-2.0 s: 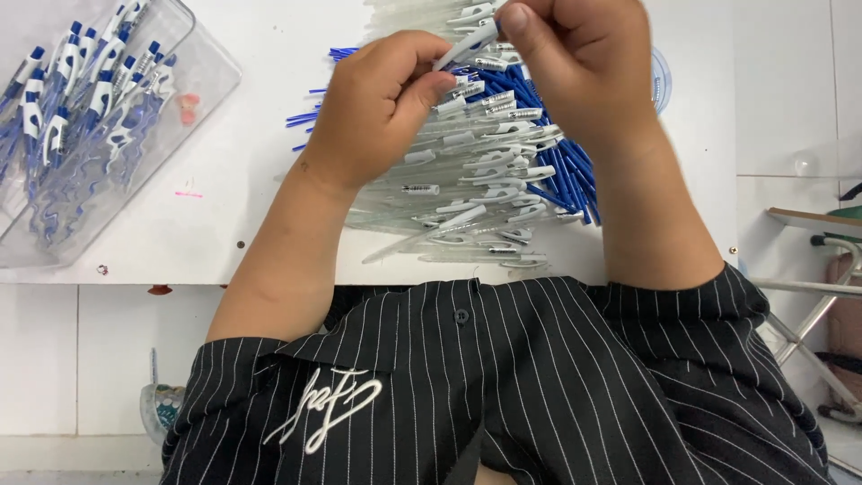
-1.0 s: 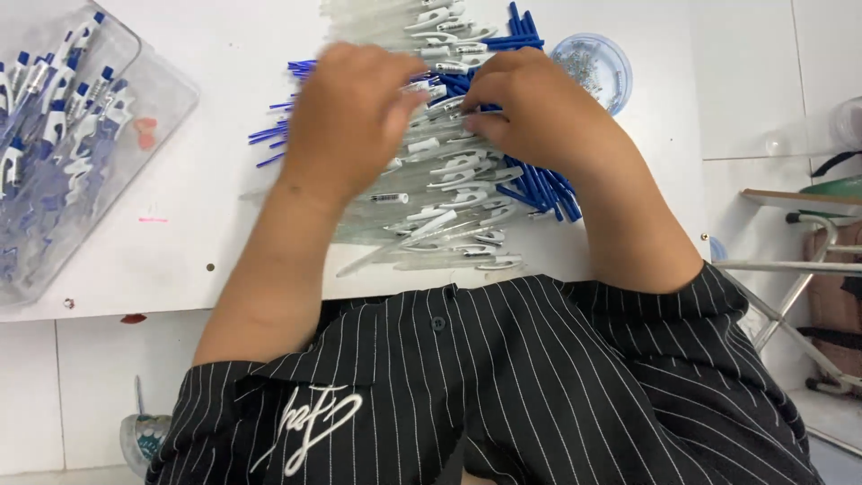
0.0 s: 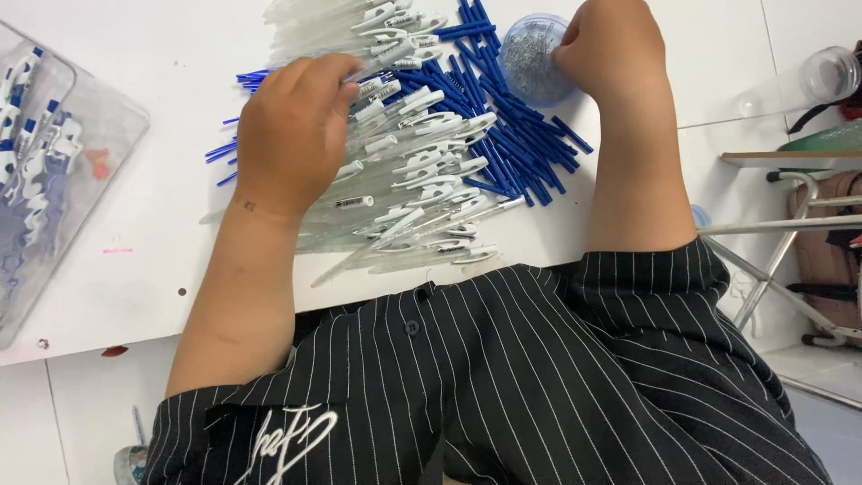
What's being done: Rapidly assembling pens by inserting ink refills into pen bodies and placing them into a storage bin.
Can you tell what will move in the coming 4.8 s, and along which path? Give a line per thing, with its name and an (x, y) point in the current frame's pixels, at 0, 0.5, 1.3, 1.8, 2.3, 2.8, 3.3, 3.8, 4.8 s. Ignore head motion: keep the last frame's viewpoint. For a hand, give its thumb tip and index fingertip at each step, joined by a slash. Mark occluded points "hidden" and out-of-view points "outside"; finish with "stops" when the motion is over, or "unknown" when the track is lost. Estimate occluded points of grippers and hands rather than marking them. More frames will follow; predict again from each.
clear pen barrel with white clip: (366, 66) (382, 62) (371, 59) (235, 31) (268, 29) (339, 59) (310, 45) (292, 43) (324, 50)
thin blue ink refill: hidden hidden hidden hidden hidden (364, 0) (309, 50) (292, 43) (323, 51)
left hand: (346, 88)/(354, 72) (365, 91)/(377, 75) (358, 87)/(366, 73) (234, 37)/(232, 49) (260, 59)/(263, 37) (318, 86)/(326, 65) (307, 74)/(303, 49) (290, 67)/(287, 44) (312, 75)/(323, 57)

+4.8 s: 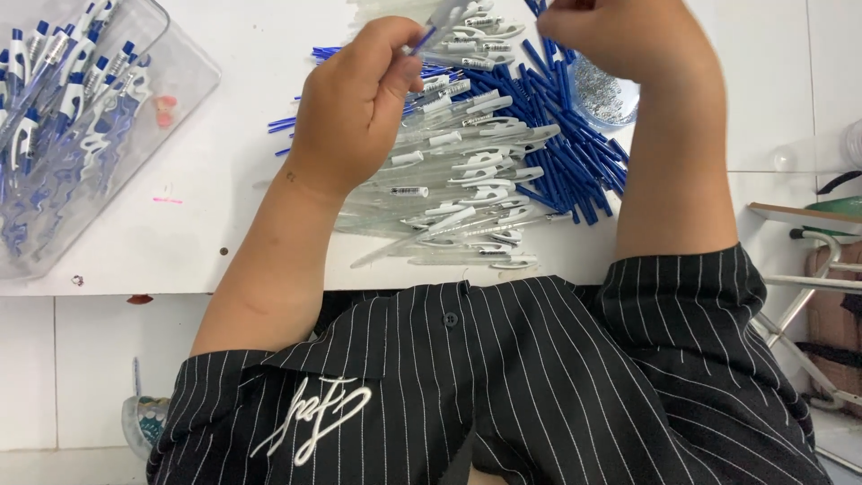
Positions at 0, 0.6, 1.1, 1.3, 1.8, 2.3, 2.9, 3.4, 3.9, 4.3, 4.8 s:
clear pen barrel with white clip: (424, 38) (449, 63) (450, 67) (446, 63) (447, 61) (449, 63) (447, 62) (447, 64) (447, 64) hidden hidden
blue plastic plunger tube: hidden (521, 0) outside outside outside outside (508, 4) (507, 10) (502, 19) hidden hidden
left hand: (409, 61)/(421, 45) (425, 77)/(452, 69) (424, 78)/(451, 75) (422, 73)/(449, 76) (421, 73)/(449, 68) (422, 74)/(450, 71) (422, 74)/(448, 78) (420, 72)/(453, 73) (423, 74)/(450, 78) (205, 4)/outside (167, 24)/outside
right hand: (553, 24)/(565, 30) outside/(573, 1) outside outside outside outside (509, 7)/outside (519, 2)/(495, 5) (517, 9)/(505, 32) outside (634, 25)/(641, 8)

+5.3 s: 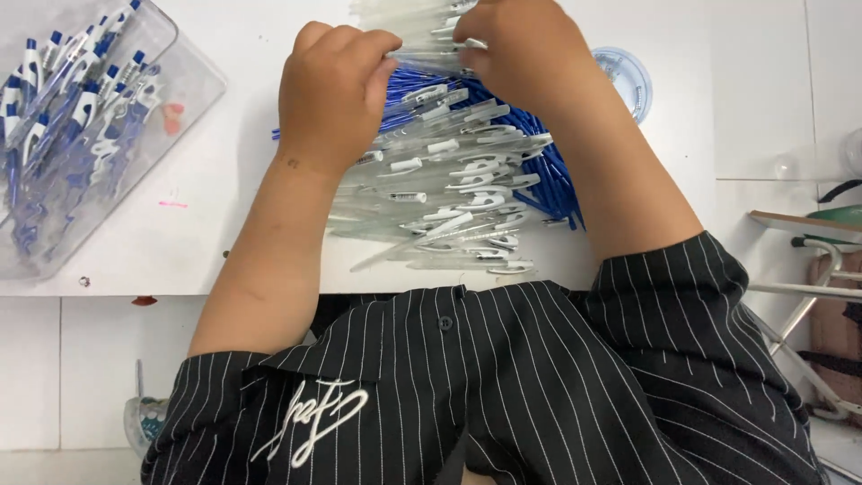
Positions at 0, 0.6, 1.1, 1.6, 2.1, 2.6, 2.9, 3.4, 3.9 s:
clear pen barrel with white clip: (424, 51) (419, 63) (435, 82) (418, 67) (414, 68) (417, 78) (415, 82) (422, 87) (418, 94)
left hand: (386, 61)/(395, 49) (397, 75)/(410, 56) (425, 93)/(431, 74) (423, 68)/(410, 75) (422, 71)/(406, 79) (430, 83)/(410, 84) (430, 86)/(407, 86) (434, 95)/(411, 93) (443, 103)/(427, 92)
right hand: (466, 52)/(463, 44) (470, 67)/(457, 54) (496, 62)/(493, 53) (608, 85)/(617, 85) (619, 98)/(622, 88) (611, 98)/(625, 92) (629, 97)/(627, 93) (627, 103)/(627, 96) (619, 70)/(614, 74)

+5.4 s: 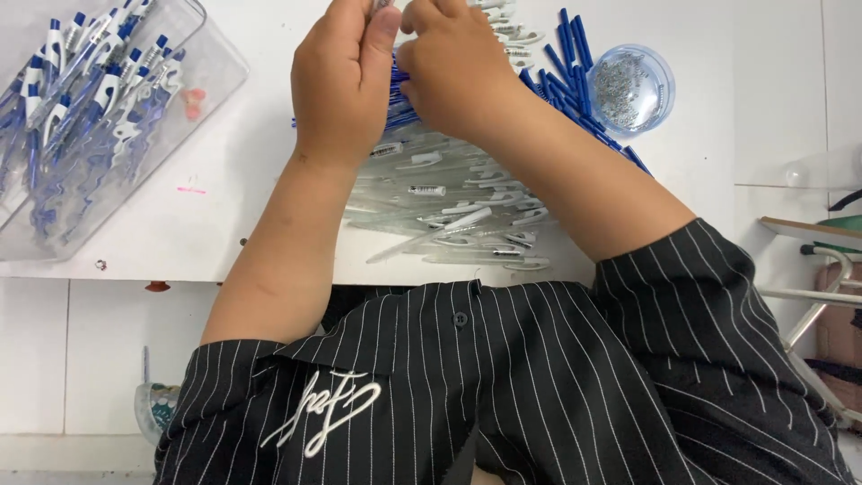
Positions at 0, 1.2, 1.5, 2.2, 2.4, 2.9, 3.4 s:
clear pen barrel with white clip: (381, 5) (422, 25) (432, 30) (421, 56) (423, 61) (421, 67) (415, 55)
thin blue ink refill: hidden hidden (451, 1) (404, 73) (406, 77) (405, 84) (397, 77)
blue plastic plunger tube: hidden hidden hidden hidden (589, 24) (580, 8) (473, 15)
left hand: (383, 10)/(381, 37) (420, 38)/(426, 48) (428, 47)/(428, 54) (447, 62)/(422, 60) (451, 67)/(423, 67) (454, 71)/(432, 72) (446, 55)/(425, 61)

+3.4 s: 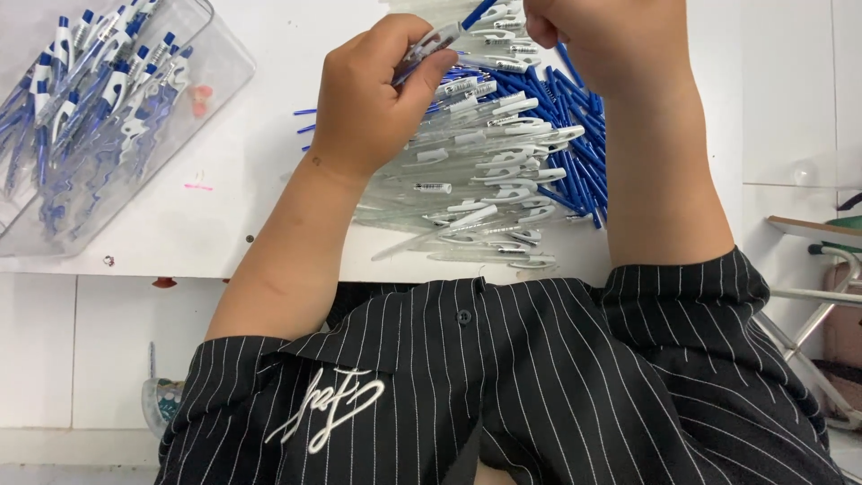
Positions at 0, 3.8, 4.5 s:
left hand: (451, 53)/(431, 58) (433, 45)/(437, 29) (445, 52)/(444, 37)
right hand: (549, 27)/(568, 43) (646, 47)/(657, 39) (663, 89)/(650, 87)

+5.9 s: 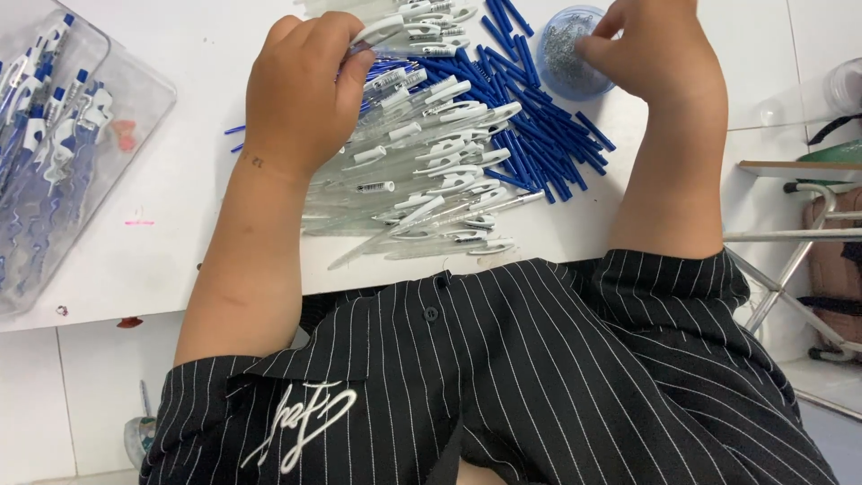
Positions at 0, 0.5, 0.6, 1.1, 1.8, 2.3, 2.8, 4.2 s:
clear pen barrel with white clip: (364, 36) (377, 39) (377, 40) (378, 42) (376, 42) (377, 40) (375, 33) (402, 46)
small metal spring: hidden hidden hidden hidden hidden hidden (477, 31) (435, 27)
left hand: (363, 53)/(355, 46) (371, 60)/(361, 57) (372, 60)/(365, 56) (374, 60)/(364, 58) (374, 60)/(363, 57) (373, 60)/(363, 53) (383, 50)/(380, 15) (405, 69)/(396, 36)
right hand: (580, 41)/(596, 42) (502, 72)/(473, 50) (502, 71)/(473, 52) (484, 70)/(475, 63) (488, 79)/(485, 69) (492, 78)/(490, 73) (490, 16)/(486, 28) (443, 31)/(446, 21)

